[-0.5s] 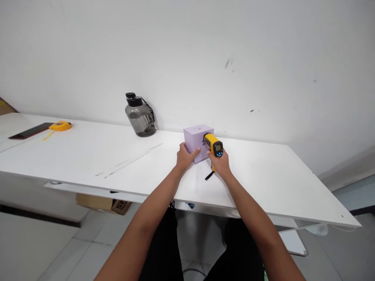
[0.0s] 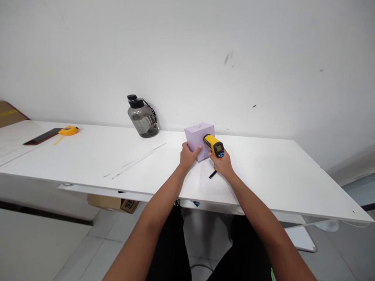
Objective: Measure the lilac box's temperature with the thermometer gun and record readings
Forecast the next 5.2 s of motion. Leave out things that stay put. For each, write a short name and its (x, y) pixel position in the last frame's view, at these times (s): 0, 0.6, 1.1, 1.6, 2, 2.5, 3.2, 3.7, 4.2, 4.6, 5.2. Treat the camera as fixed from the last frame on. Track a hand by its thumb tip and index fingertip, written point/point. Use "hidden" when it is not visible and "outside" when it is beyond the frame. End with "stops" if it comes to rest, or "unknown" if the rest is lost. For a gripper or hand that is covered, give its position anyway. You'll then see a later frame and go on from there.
yellow thermometer gun: (215, 147) (213, 146) (213, 147) (213, 147) (213, 147) (213, 148) (213, 148) (214, 148) (246, 137) (226, 141) (226, 139)
right hand: (209, 153)/(212, 150) (208, 153)/(210, 151) (208, 154)/(210, 150) (209, 154)/(211, 151) (209, 154)/(211, 153) (208, 155)/(210, 153) (208, 155)/(210, 154) (208, 155)/(210, 153) (239, 137)/(241, 139) (219, 144)/(223, 145) (218, 143)/(223, 141)

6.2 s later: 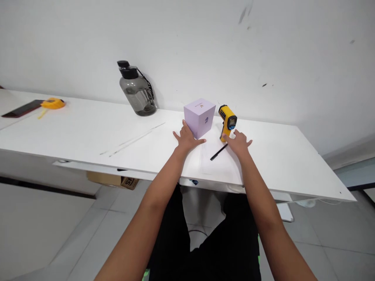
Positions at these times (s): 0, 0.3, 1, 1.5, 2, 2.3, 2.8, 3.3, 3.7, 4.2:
left hand: (207, 141)/(185, 119) (206, 137)/(185, 119) (203, 134)/(184, 119) stops
right hand: (223, 133)/(230, 133) (230, 150)/(224, 144) (211, 148)/(209, 146) (208, 148)/(210, 158) stops

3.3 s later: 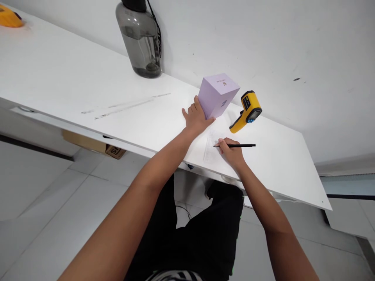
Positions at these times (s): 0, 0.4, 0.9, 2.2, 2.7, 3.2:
lilac box: (219, 95) (219, 95) (219, 95) (209, 92) (213, 94) (213, 93)
yellow thermometer gun: (249, 109) (249, 109) (249, 109) (249, 109) (241, 112) (230, 111)
black pen: (236, 145) (236, 145) (236, 145) (211, 138) stops
left hand: (214, 118)/(198, 96) (213, 119)/(198, 95) (214, 117)/(198, 96) (210, 109)/(191, 95) (212, 113)/(195, 98) (213, 112)/(196, 99)
right hand: (219, 139)/(218, 149) (219, 139)/(219, 149) (219, 140)/(219, 150) (244, 120)/(257, 112) (235, 119)/(236, 118) (228, 120)/(226, 119)

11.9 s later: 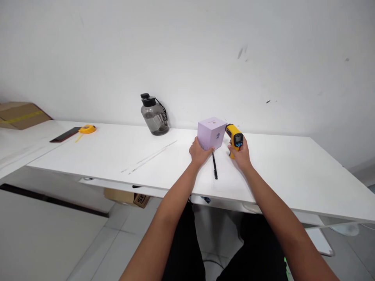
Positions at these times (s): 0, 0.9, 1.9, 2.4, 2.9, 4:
black pen: (214, 165) (214, 165) (214, 165) (215, 166) (219, 156) (240, 167)
left hand: (214, 148)/(201, 139) (212, 150)/(200, 137) (212, 147)/(192, 134) (220, 161)/(211, 165) (222, 148)/(214, 157) (213, 147)/(195, 135)

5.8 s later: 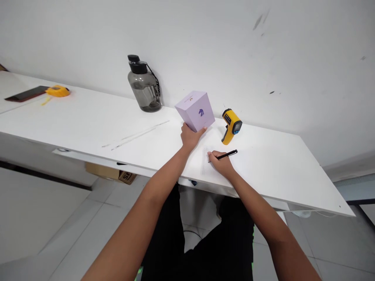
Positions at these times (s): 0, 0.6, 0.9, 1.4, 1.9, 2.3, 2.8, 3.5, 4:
lilac box: (196, 111) (195, 111) (196, 111) (194, 110) (195, 109) (194, 106) (201, 115) stops
black pen: (224, 155) (225, 156) (228, 157) (208, 149) (203, 144) stops
left hand: (206, 128)/(191, 123) (204, 125)/(191, 123) (200, 121)/(193, 125) (199, 121)/(187, 119) (203, 124)/(185, 117) (196, 118)/(193, 118) (204, 124)/(193, 122) (201, 121)/(192, 122) (203, 125)/(189, 118)
right hand: (208, 153)/(212, 162) (209, 153)/(214, 163) (211, 150)/(213, 160) (216, 150)/(215, 138) (225, 137)/(245, 125) (222, 131)/(246, 116) (223, 133)/(227, 130) (217, 135)/(219, 130) (223, 134)/(229, 129)

